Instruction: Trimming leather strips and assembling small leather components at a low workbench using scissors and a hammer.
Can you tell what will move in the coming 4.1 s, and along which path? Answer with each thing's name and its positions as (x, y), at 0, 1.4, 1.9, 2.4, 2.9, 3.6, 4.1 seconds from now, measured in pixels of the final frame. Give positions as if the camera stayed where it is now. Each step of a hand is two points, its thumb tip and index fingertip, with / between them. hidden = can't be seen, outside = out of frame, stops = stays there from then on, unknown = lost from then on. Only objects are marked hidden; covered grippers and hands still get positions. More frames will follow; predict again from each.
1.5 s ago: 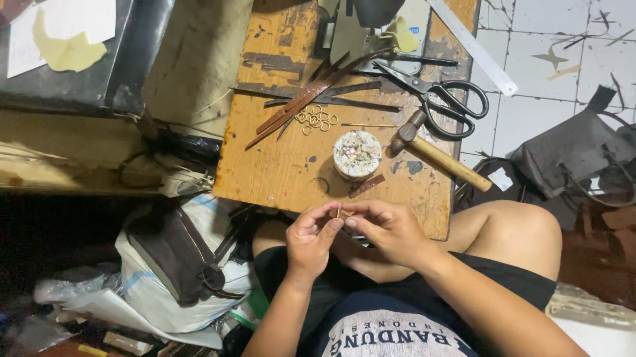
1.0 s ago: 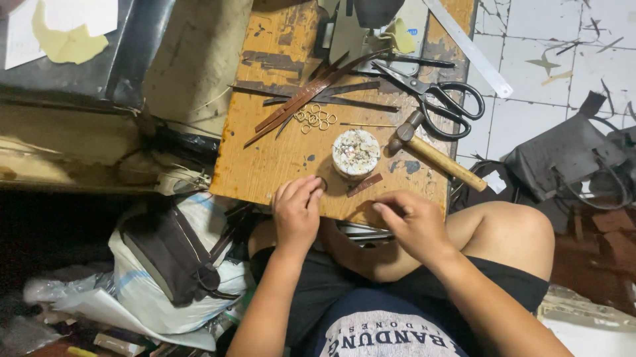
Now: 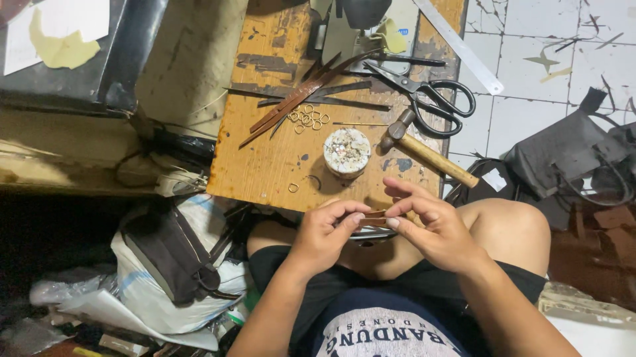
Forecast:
black-handled scissors: (421, 94) (421, 94) (421, 94) (421, 94) (421, 95) (431, 221) (385, 253)
short brown leather strip: (376, 221) (364, 217) (368, 219) (354, 214) (341, 210) (341, 208) (350, 220)
short brown leather strip: (374, 213) (365, 214) (368, 217) (354, 213) (341, 209) (339, 208) (349, 221)
left hand: (361, 219)/(369, 211) (362, 224)/(351, 208) (363, 226)/(356, 216) (370, 236)/(373, 228) (338, 218)/(343, 212) (336, 218)/(342, 212) (349, 229)/(352, 225)
right hand: (387, 224)/(385, 214) (381, 222)/(380, 209) (380, 225)/(379, 214) (386, 237)/(374, 230) (460, 124)/(453, 99) (408, 237)/(427, 236) (379, 273)/(388, 271)

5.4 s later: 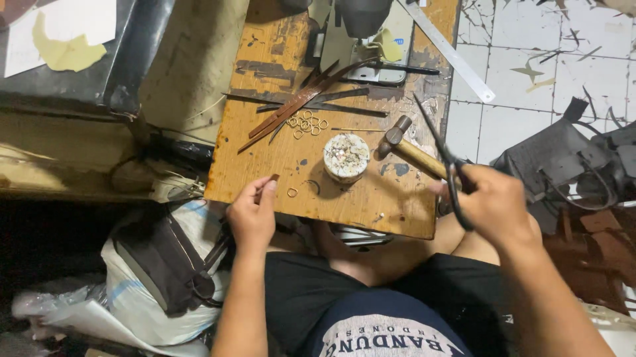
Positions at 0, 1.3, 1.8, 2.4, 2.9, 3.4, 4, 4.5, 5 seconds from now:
black-handled scissors: (445, 159) (423, 109) stops
short brown leather strip: (271, 180) hidden (362, 245) (409, 212) (397, 215) (360, 257) (381, 270) (420, 250) (420, 238)
long brown leather strip: (306, 96) (306, 96) (306, 96) (313, 88) (335, 83) (341, 217) (357, 226) (410, 207) (411, 197)
long brown leather strip: (285, 114) (285, 114) (285, 114) (285, 114) (285, 114) (285, 114) (285, 114) (303, 89) (307, 77)
left hand: (271, 186)/(268, 181) (293, 206)/(287, 191) (359, 248)/(352, 249) (266, 137)/(269, 132) (279, 170)/(281, 163) (338, 267)/(345, 218) (320, 207)/(320, 175) (288, 109)/(288, 105) (282, 105)/(290, 95)
right hand: (431, 187)/(454, 186) (402, 166)/(399, 151) (374, 245)/(370, 249) (421, 229)/(415, 217) (396, 232)/(390, 224) (374, 270)/(374, 268) (394, 284)/(393, 285) (429, 266)/(425, 263) (428, 254)/(423, 252)

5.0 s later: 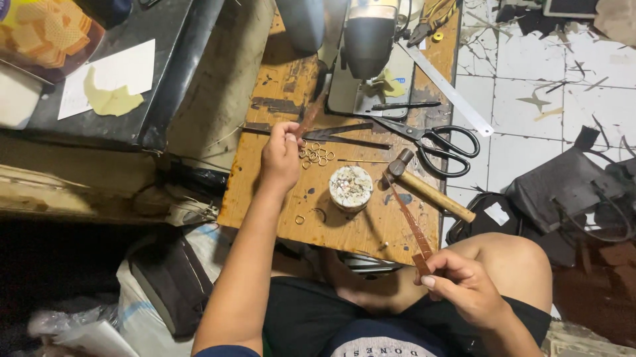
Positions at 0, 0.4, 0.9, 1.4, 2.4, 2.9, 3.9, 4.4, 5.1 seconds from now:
short brown leather strip: (421, 266) (419, 262) (414, 266) (412, 265) (399, 245) (382, 252) (346, 267) (360, 274) (360, 268)
long brown leather strip: (412, 224) (410, 221) (404, 223) (403, 225) (396, 206) (376, 175) (389, 211) stops
long brown leather strip: (311, 113) (307, 141) (297, 172) (294, 205) (289, 220) (301, 235) (349, 272) (365, 279) (363, 271)
left hand: (289, 137)/(296, 129) (281, 159)/(285, 168) (278, 173)/(282, 180) (286, 192)/(301, 185) (294, 229)/(297, 221) (309, 239)/(305, 220) (352, 278)/(345, 258) (349, 273)/(349, 259) (347, 269)/(345, 252)
right hand: (430, 282)/(425, 280) (428, 278)/(423, 271) (422, 283)/(418, 279) (421, 282)/(417, 277) (407, 260)/(405, 258) (385, 210)/(385, 200) (367, 284)/(359, 267) (375, 287)/(368, 273) (377, 281)/(371, 273)

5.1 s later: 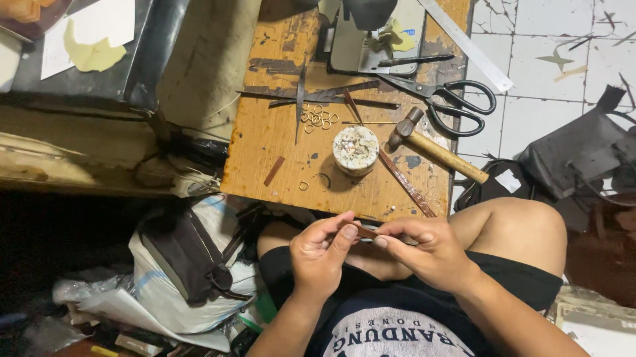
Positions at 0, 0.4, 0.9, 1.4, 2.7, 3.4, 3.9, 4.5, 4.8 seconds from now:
black-handled scissors: (437, 96) (437, 96) (437, 96) (430, 96) (386, 256) (389, 248) (386, 242) stops
short brown leather strip: (366, 232) (357, 230) (340, 226) (324, 221) hidden hidden hidden (314, 184) (271, 159)
long brown leather strip: (370, 233) (283, 209) (330, 196) (306, 158) (326, 191) (354, 161) (375, 165) stops
short brown leather piece: hidden hidden hidden hidden hidden hidden hidden (311, 181) (267, 158)
left hand: (353, 233)/(351, 216) (345, 231)/(344, 216) (361, 258)/(368, 249) (315, 230)/(317, 232) (352, 227)/(355, 227) (358, 223)/(359, 224) (355, 214)/(356, 217) (310, 195)/(305, 184) (266, 160)/(264, 160)
right hand: (384, 245)/(377, 237) (376, 242)/(371, 235) (380, 262)/(379, 254) (473, 125)/(465, 105) (378, 272)/(388, 273) (382, 264)/(389, 269) (385, 264)/(392, 270) stops

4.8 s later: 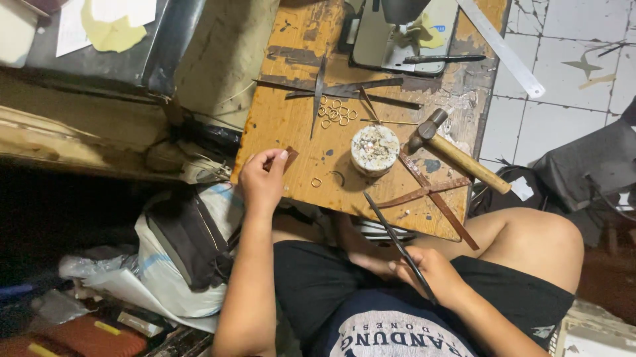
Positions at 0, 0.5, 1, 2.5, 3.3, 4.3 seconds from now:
black-handled scissors: (399, 247) (400, 250) (486, 151) (460, 103) stops
short brown leather strip: (288, 155) (281, 150) (261, 157) (357, 220) (386, 232) (382, 232)
long brown leather strip: (423, 191) (423, 191) (423, 191) (401, 210) (413, 234) (395, 235)
left hand: (283, 156)/(280, 155) (277, 151)/(275, 152) (256, 158)/(258, 159) (373, 241)/(374, 235) (372, 240)/(375, 228) (384, 247)/(383, 221)
right hand: (394, 269)/(407, 277) (395, 272)/(414, 279) (468, 179)/(504, 172) (413, 219)/(410, 211) (419, 237)/(414, 221) (405, 251)/(397, 230)

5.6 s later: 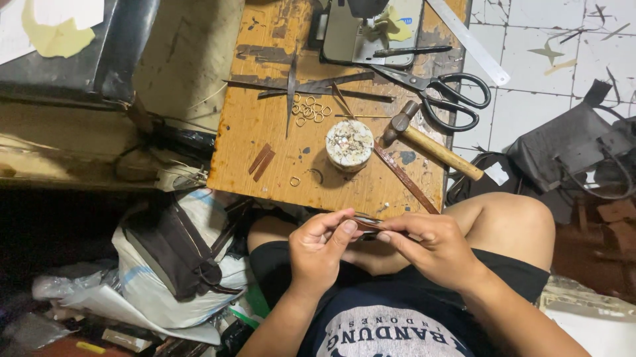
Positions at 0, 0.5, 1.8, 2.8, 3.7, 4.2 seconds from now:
black-handled scissors: (431, 89) (431, 89) (433, 89) (376, 252) (377, 243) (382, 247)
short brown leather strip: (367, 224) (370, 231) (328, 223) hidden hidden (257, 157)
long brown leather strip: (372, 225) (374, 233) (359, 204) (375, 192) (374, 176) (374, 176)
left hand: (355, 224)/(352, 211) (360, 228)/(360, 219) (331, 226)/(335, 222) (342, 220)/(345, 217) (341, 214)/(345, 214) (254, 169)/(249, 164)
right hand: (387, 235)/(378, 230) (386, 239)/(380, 239) (472, 113)/(475, 105) (371, 268)/(381, 267) (381, 267)/(385, 270) (382, 271)/(394, 274)

